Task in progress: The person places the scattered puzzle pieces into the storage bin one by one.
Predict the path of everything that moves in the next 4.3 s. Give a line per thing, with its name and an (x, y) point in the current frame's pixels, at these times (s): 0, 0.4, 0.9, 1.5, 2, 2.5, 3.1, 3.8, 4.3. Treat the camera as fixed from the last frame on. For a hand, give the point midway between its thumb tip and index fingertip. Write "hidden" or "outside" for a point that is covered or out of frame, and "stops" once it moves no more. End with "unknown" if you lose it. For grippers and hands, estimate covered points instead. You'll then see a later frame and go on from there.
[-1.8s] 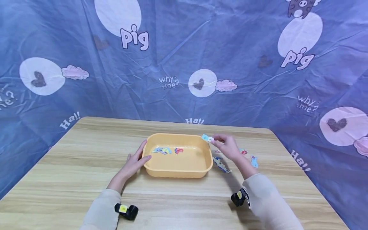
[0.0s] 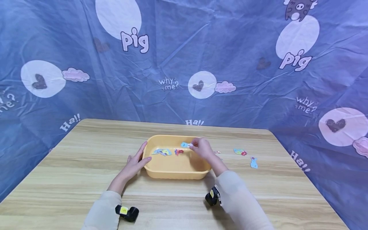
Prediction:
light blue and white puzzle piece: (186, 146) (187, 147) (187, 149) (189, 152) stops
right hand: (194, 148) (195, 149) (197, 151) (198, 153) (200, 153) (199, 153) (197, 150) (197, 144) (207, 140)

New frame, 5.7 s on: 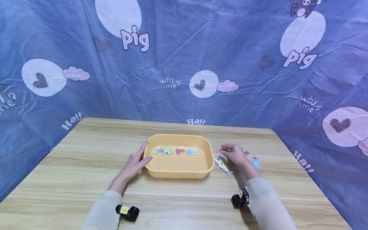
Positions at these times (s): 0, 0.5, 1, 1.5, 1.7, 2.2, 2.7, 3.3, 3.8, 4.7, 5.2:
tiny pink puzzle piece: (219, 151) (219, 151) (219, 151) (218, 152) (218, 151) (218, 151) (219, 149) (218, 141) (213, 134) (195, 129) (184, 130)
right hand: (225, 150) (225, 152) (224, 152) (224, 153) (224, 152) (224, 152) (225, 149) (224, 141) (219, 134) (199, 129) (188, 131)

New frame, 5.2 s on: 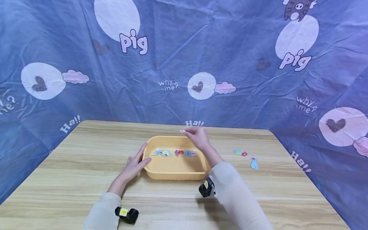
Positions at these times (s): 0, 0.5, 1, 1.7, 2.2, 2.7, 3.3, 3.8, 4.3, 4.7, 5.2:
tiny pink puzzle piece: (182, 131) (172, 136) (161, 143) (155, 151) (153, 156) (153, 158) stops
right hand: (187, 132) (176, 137) (165, 145) (158, 152) (157, 157) (156, 159) (156, 160) (156, 159) (159, 149) (174, 141) (193, 136)

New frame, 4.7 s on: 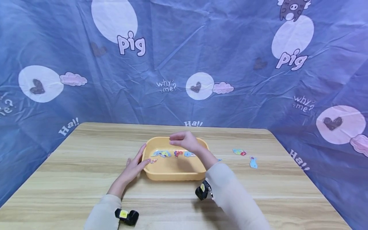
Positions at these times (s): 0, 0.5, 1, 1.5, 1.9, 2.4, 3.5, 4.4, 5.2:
right hand: (172, 141) (191, 136) (216, 134) (236, 139) (246, 143) (252, 148) (248, 153) stops

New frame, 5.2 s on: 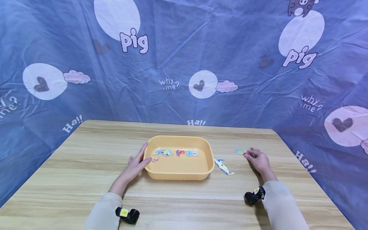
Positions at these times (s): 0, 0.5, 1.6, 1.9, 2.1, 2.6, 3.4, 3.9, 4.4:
green and red puzzle piece: (242, 152) (242, 152) (242, 153) (245, 151) (245, 150) (243, 147) (229, 137) (220, 133) (206, 130)
right hand: (252, 153) (252, 153) (250, 153) (252, 152) (254, 151) (252, 148) (237, 139) (227, 134) (213, 131)

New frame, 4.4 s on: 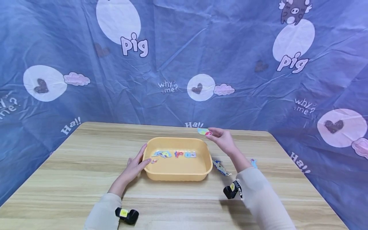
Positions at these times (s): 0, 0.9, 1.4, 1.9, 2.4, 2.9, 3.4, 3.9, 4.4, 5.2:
green and red puzzle piece: (205, 132) (182, 139) (174, 145) (169, 149) (169, 153) (168, 155) (168, 159) (168, 161) stops
right hand: (211, 133) (188, 141) (179, 146) (175, 150) (175, 154) (174, 158) (174, 160) (173, 161) (174, 162) (174, 155)

